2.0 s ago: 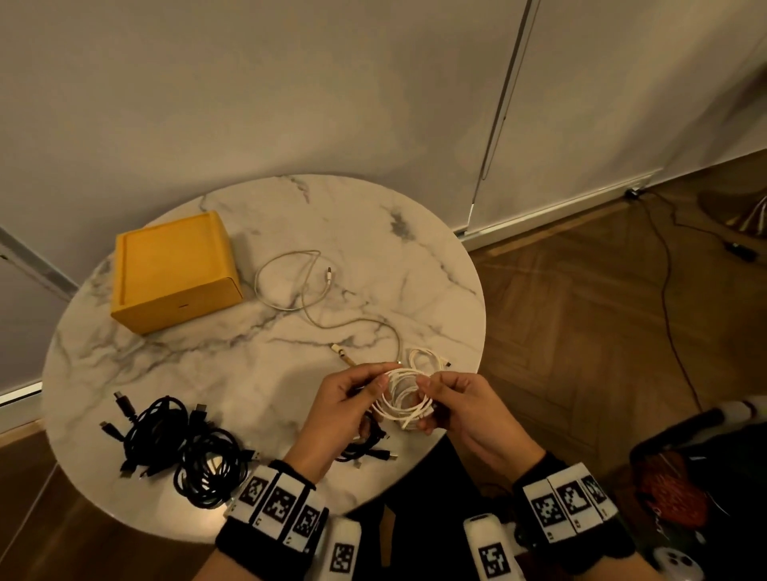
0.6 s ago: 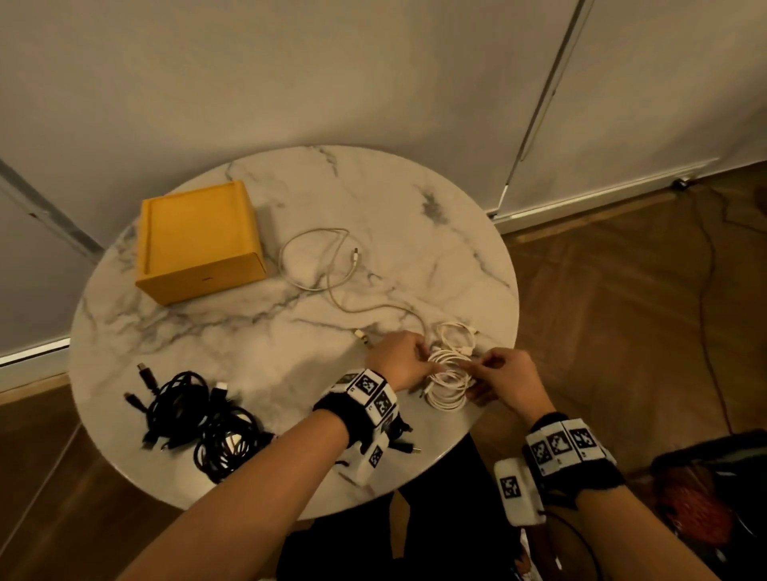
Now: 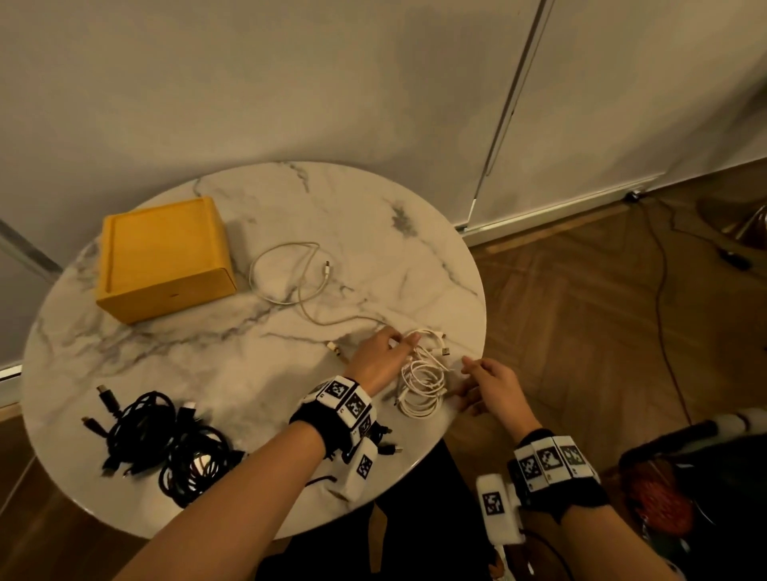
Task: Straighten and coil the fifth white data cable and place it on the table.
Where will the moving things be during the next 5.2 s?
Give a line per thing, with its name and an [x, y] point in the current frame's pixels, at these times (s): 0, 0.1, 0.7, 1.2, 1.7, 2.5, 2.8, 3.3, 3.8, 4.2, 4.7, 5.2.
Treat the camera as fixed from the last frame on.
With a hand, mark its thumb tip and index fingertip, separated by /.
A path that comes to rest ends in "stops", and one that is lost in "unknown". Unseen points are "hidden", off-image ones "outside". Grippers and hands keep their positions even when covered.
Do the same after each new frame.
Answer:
off-white data cable: [306, 294] [306, 294] [312, 307] [308, 312] [256, 253] [283, 264] [289, 265] [177, 216] [153, 225] outside hidden hidden
left hand: [419, 333]/[405, 349] [398, 321]/[390, 333] [344, 367]/[346, 355] [294, 294]/[300, 309] [219, 167]/[229, 216] [187, 247]/[192, 282] [136, 280]/[152, 324] outside outside unknown
right hand: [464, 357]/[462, 375] [471, 362]/[467, 377] [455, 384]/[450, 396] [356, 339]/[356, 303] [233, 143]/[256, 185] [261, 222]/[276, 227] [224, 180]/[246, 185] [147, 175]/[168, 224] [210, 241]/[215, 269] outside unknown

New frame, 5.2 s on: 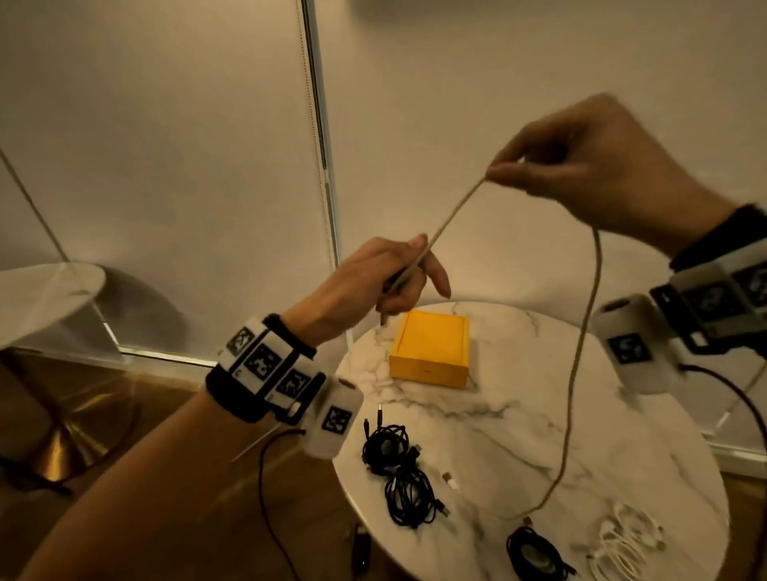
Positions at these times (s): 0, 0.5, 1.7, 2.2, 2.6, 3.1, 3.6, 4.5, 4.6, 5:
off-white data cable: [482, 183] [476, 212] [492, 176] [534, 162] [490, 213] [499, 314] [524, 437] [505, 470] [517, 480] [544, 578]
left hand: [419, 237]/[446, 292] [470, 176]/[525, 170] [471, 166]/[477, 187] [540, 128]/[600, 126] [486, 172]/[505, 167] [522, 286]/[515, 329] [519, 404]/[549, 430] [511, 457]/[519, 438] [526, 466]/[540, 451] [548, 565]/outside
right hand: [489, 168]/[486, 171] [499, 226]/[491, 266] [547, 150]/[529, 170] [572, 176]/[546, 200] [513, 254]/[493, 249] [508, 322]/[520, 315] [544, 415]/[525, 417] [548, 535]/[534, 536] [549, 538]/[543, 543] [564, 571]/[571, 576]

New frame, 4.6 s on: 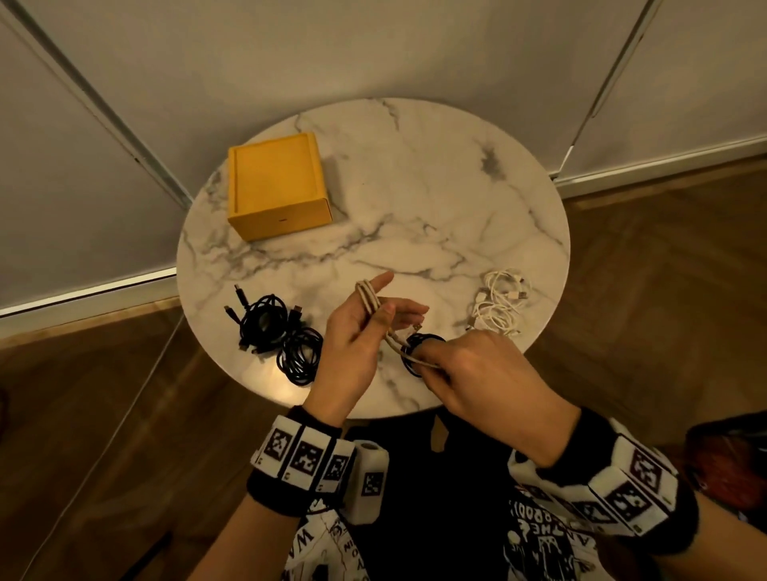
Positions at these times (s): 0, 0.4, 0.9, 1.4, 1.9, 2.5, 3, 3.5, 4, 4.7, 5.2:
off-white data cable: [381, 320] [420, 400] [400, 424] [358, 364] [368, 372] [389, 397] [449, 364] [456, 368] [423, 385] [413, 384] [396, 376]
left hand: [388, 301]/[400, 278] [422, 386]/[423, 430] [401, 425]/[401, 477] [350, 331]/[391, 331] [383, 368]/[388, 367] [391, 409]/[385, 422] [457, 362]/[466, 375] [455, 356]/[451, 348] [427, 374]/[422, 363] [414, 368]/[407, 365] [396, 365]/[392, 349]
right hand: [418, 366]/[418, 365] [434, 395]/[443, 387] [434, 390]/[433, 382] [381, 376]/[393, 405] [379, 418]/[388, 426] [390, 417]/[402, 404] [450, 367]/[452, 350] [450, 359]/[460, 342] [432, 372]/[427, 363] [419, 386]/[421, 363] [409, 369]/[410, 355]

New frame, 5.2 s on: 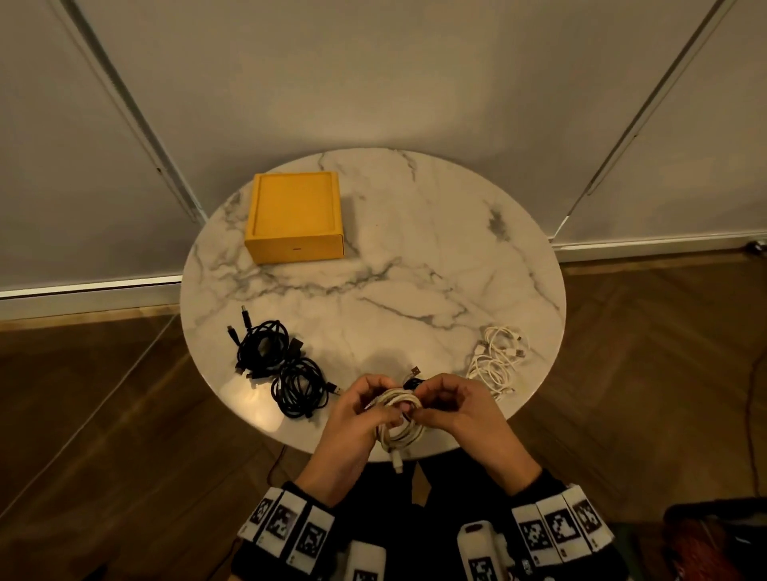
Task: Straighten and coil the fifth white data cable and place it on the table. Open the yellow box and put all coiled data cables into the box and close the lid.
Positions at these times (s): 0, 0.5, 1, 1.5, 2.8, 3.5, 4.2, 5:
off-white data cable: [398, 420] [428, 422] [494, 433] [514, 373] [504, 358] stops
yellow box with sliding drawer: [295, 217] [295, 217] [295, 217] [295, 217] [295, 217] [328, 223] [398, 279] [394, 279]
left hand: [398, 409]/[396, 392] [416, 392]/[414, 369] [464, 409]/[469, 383] [469, 375]/[480, 364] [304, 265]/[311, 267] [330, 231]/[328, 232] [409, 297]/[409, 295] [405, 329]/[418, 293]
right hand: [411, 415]/[412, 401] [429, 399]/[423, 403] [486, 415]/[479, 417] [507, 364]/[516, 377] [516, 355]/[512, 351] [481, 349]/[475, 356] [448, 289]/[447, 304] [418, 308]/[425, 308]

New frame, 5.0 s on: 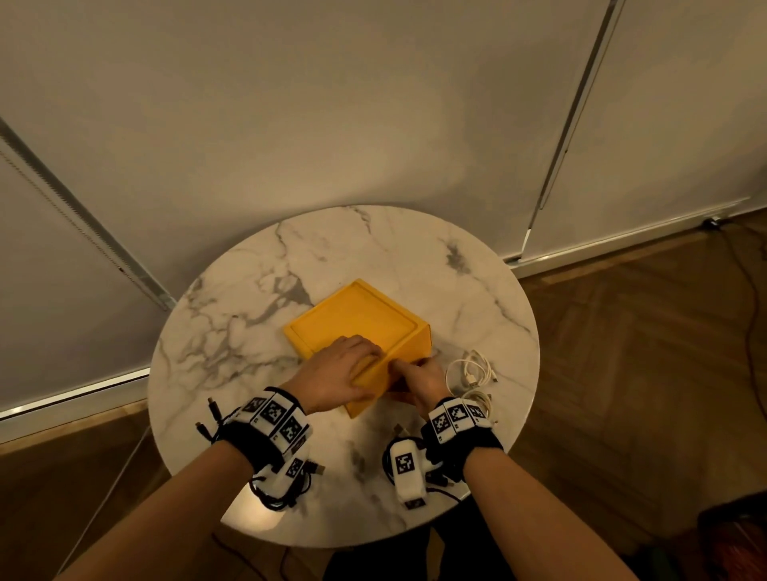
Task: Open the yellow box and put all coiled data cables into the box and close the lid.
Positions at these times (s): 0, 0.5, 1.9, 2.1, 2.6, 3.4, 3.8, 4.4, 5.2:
yellow box with sliding drawer: [358, 339] [354, 328] [351, 330] [348, 332] [336, 326] [334, 327] [334, 327] [337, 329] [340, 318]
left hand: [375, 391]/[382, 350] [348, 395]/[375, 328] [351, 403]/[375, 343] [349, 402]/[374, 349] [337, 394]/[356, 356] [383, 338]/[377, 317] [384, 339]/[376, 318] [380, 344]/[380, 320] [360, 340]/[368, 307]
right hand: [386, 365]/[395, 361] [386, 352]/[387, 356] [387, 356]/[390, 367] [385, 355]/[389, 368] [400, 346]/[393, 345] [405, 319]/[404, 324] [403, 317]/[403, 323] [382, 330]/[413, 334] [367, 359]/[401, 355]

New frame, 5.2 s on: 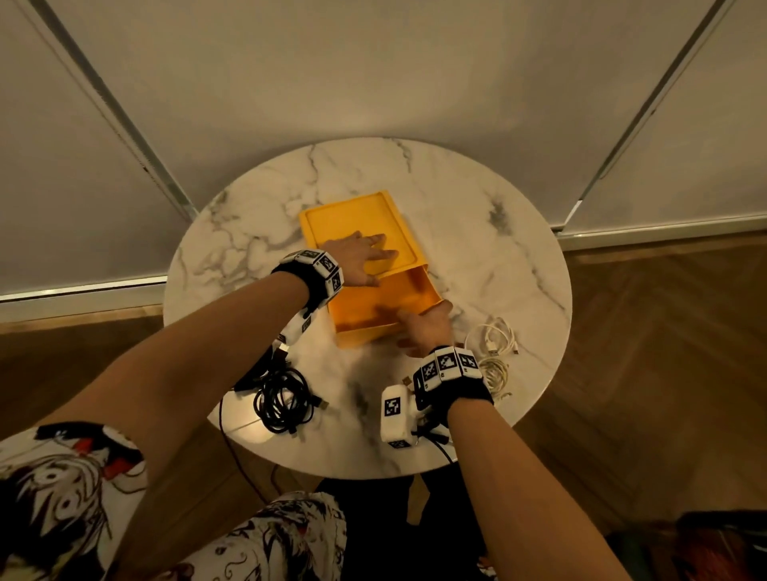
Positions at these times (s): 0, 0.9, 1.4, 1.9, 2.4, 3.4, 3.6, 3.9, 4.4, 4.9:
coiled black cable: [250, 368] [250, 368] [250, 368] [250, 368] [240, 350] [388, 303] [389, 302] [385, 308] [400, 297] [397, 302]
left hand: [383, 285]/[396, 252] [372, 272]/[390, 240] [368, 269]/[388, 232] [228, 303]/[236, 290] [245, 345]/[229, 345] [381, 302]/[376, 305] [387, 288]/[380, 295] [393, 313]/[362, 282] [391, 291]/[383, 267] [391, 336]/[398, 291]
right hand: [388, 305]/[422, 308] [399, 331]/[431, 327] [390, 335]/[421, 338] [399, 348]/[428, 328] [384, 380]/[378, 364] [403, 362]/[395, 342] [403, 359]/[396, 339] [404, 356]/[394, 345] [403, 364]/[389, 350] [394, 362]/[388, 350]

